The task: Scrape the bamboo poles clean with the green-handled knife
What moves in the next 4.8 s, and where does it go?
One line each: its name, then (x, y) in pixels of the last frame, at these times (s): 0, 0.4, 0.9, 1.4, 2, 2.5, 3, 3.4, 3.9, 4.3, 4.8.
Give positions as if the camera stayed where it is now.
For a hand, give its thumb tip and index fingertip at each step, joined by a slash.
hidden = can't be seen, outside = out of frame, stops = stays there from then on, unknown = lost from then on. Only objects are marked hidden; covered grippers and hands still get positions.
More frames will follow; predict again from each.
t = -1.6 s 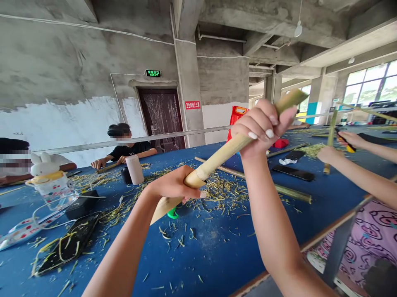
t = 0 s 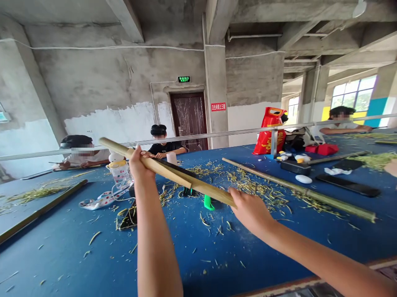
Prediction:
scraped bamboo pole: (163, 170) (203, 195) (217, 204) (214, 181) (207, 160) (206, 157) (218, 165) (212, 198) (219, 202) (216, 202) (217, 208)
tan and black sandpaper sheet: (169, 172) (167, 176) (177, 178) (199, 166) (214, 167) (216, 167) (219, 163) (220, 196) (225, 201) (222, 202) (224, 206)
left hand: (140, 146)/(139, 154) (139, 145)/(143, 157) (146, 146)/(157, 146) (170, 138)/(182, 140) (198, 135)/(202, 145) (204, 138)/(203, 149) (238, 162)/(231, 158) (235, 194)/(235, 190) (240, 202)/(240, 196) (242, 205)/(240, 198) (246, 216)/(244, 210)
right hand: (238, 205)/(230, 197) (273, 245)/(274, 241) (293, 289)/(295, 275) (266, 247)/(267, 239) (250, 216)/(252, 213) (265, 229)/(259, 219) (274, 166)/(267, 164) (257, 195)/(249, 185) (263, 194)/(261, 188) (263, 194)/(260, 186) (263, 187)/(258, 184)

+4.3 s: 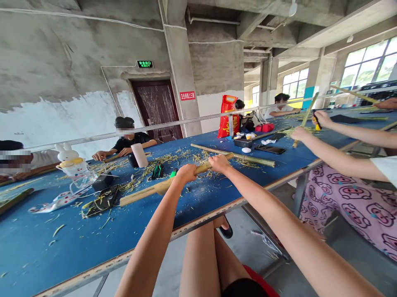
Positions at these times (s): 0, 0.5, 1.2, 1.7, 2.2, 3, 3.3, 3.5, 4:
scraped bamboo pole: (177, 179) (175, 182) (182, 173) (175, 187) (172, 172) (187, 173) (164, 172) (162, 169) (166, 172)
tan and black sandpaper sheet: (181, 178) (180, 179) (182, 173) (179, 182) (158, 190) (170, 183) (159, 175) (147, 170) (119, 188)
left hand: (196, 177)/(196, 172) (196, 182)/(196, 179) (195, 168)/(196, 164) (195, 186)/(192, 185) (178, 179)/(173, 176) (191, 184)/(185, 183) (179, 173)/(178, 170) (169, 167)/(171, 166) (148, 178)/(151, 175)
right hand: (212, 166)/(211, 161) (211, 161)/(209, 160) (218, 162)/(218, 160) (212, 165)/(210, 162) (216, 159)/(218, 153) (211, 157)/(209, 155) (209, 164)/(209, 162) (212, 166)/(212, 165) (213, 162)/(212, 159)

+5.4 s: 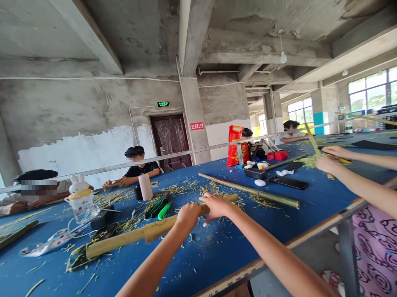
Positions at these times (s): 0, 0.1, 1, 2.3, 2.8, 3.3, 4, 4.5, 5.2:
scraped bamboo pole: (167, 224) (175, 222) (190, 205) (194, 203) (197, 203) (196, 207) (196, 206) (196, 203) (169, 210)
tan and black sandpaper sheet: (177, 220) (181, 220) (194, 205) (199, 200) (199, 201) (203, 204) (201, 203) (201, 200) (215, 194)
left hand: (193, 217)/(198, 213) (197, 215)/(201, 213) (163, 209)/(166, 204) (169, 214)/(169, 209) (173, 232)/(170, 228) (171, 214)/(173, 211) (173, 222)/(172, 218) (171, 217)/(171, 211) (141, 221)/(142, 216)
right hand: (208, 223)/(202, 205) (204, 218)/(201, 208) (198, 212)/(194, 207) (200, 198)/(196, 196) (198, 199)/(192, 195) (204, 205)/(201, 204) (201, 202)/(198, 201) (199, 200)/(197, 199) (217, 198)/(209, 188)

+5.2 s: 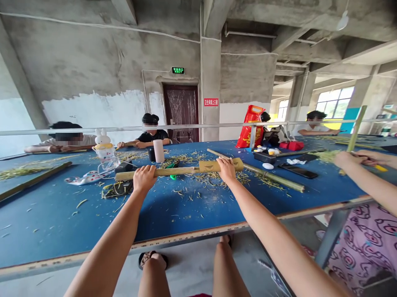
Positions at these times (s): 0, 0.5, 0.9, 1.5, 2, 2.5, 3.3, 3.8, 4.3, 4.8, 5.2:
scraped bamboo pole: (179, 171) (177, 171) (179, 170) (179, 172) (180, 171) (180, 170) (183, 171) (181, 171) (187, 175) (186, 175) (186, 171)
left hand: (154, 174)/(156, 171) (156, 174)/(157, 171) (157, 170)/(160, 168) (152, 172)/(153, 170) (153, 171)/(153, 170) (153, 173)/(154, 170) (155, 174)/(156, 171) (156, 175)/(157, 171) (164, 181)/(163, 179) (167, 182)/(159, 180) (155, 175)/(150, 166)
right hand: (222, 170)/(217, 160) (211, 175)/(212, 166) (217, 174)/(215, 169) (219, 174)/(218, 171) (219, 174)/(218, 171) (219, 173)/(218, 170) (220, 173)/(219, 171) (219, 173)/(218, 171) (219, 174)/(217, 171) (217, 174)/(214, 171) (218, 172)/(216, 168)

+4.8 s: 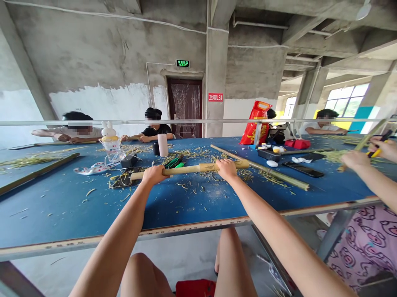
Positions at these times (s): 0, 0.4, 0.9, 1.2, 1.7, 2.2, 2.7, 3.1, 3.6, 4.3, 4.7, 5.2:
scraped bamboo pole: (189, 169) (189, 165) (189, 163) (190, 167) (186, 162) (187, 162) (209, 165) (218, 161) (195, 162) (195, 160) (193, 159) (184, 161)
tan and black sandpaper sheet: (220, 167) (223, 163) (222, 163) (223, 164) (221, 162) (224, 163) (224, 163) (221, 161) (227, 160) (230, 158) stops
left hand: (171, 175)/(163, 173) (159, 168)/(154, 159) (161, 165)/(159, 156) (167, 172)/(167, 167) (151, 162)/(148, 154) (153, 162)/(152, 154) (179, 170)/(179, 165) (183, 172)/(182, 168) (160, 166)/(162, 159) (165, 164)/(170, 154) (167, 162)/(170, 158) (158, 163)/(161, 158)
right hand: (220, 169)/(218, 165) (222, 167)/(219, 163) (220, 167)/(220, 163) (221, 167)/(220, 162) (220, 166)/(218, 161) (223, 165)/(221, 161) (223, 166)/(219, 161) (217, 162)/(212, 161) (222, 163)/(219, 159) (226, 162)/(222, 156) stops

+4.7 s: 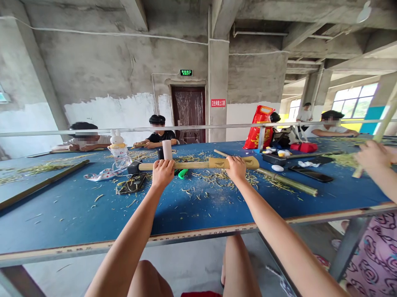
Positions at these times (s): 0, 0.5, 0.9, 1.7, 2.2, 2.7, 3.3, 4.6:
scraped bamboo pole: (197, 165) (189, 166) (187, 165) (199, 168) (199, 166) (187, 167) (186, 166) (193, 173)
tan and black sandpaper sheet: (234, 163) (234, 165) (232, 165) (222, 169) (222, 167) (229, 166) (229, 169) (232, 171)
left hand: (172, 168)/(175, 163) (164, 168)/(166, 163) (165, 166)/(168, 161) (180, 168)/(183, 164) (178, 168)/(180, 165) (160, 169)/(162, 162) (159, 167)/(161, 157) (169, 177)/(169, 174)
right hand: (230, 167)/(226, 161) (230, 168)/(227, 160) (230, 166)/(226, 163) (219, 172)/(214, 164) (219, 170)/(217, 166) (226, 169)/(223, 164) (225, 172)/(223, 163) (224, 174)/(223, 170)

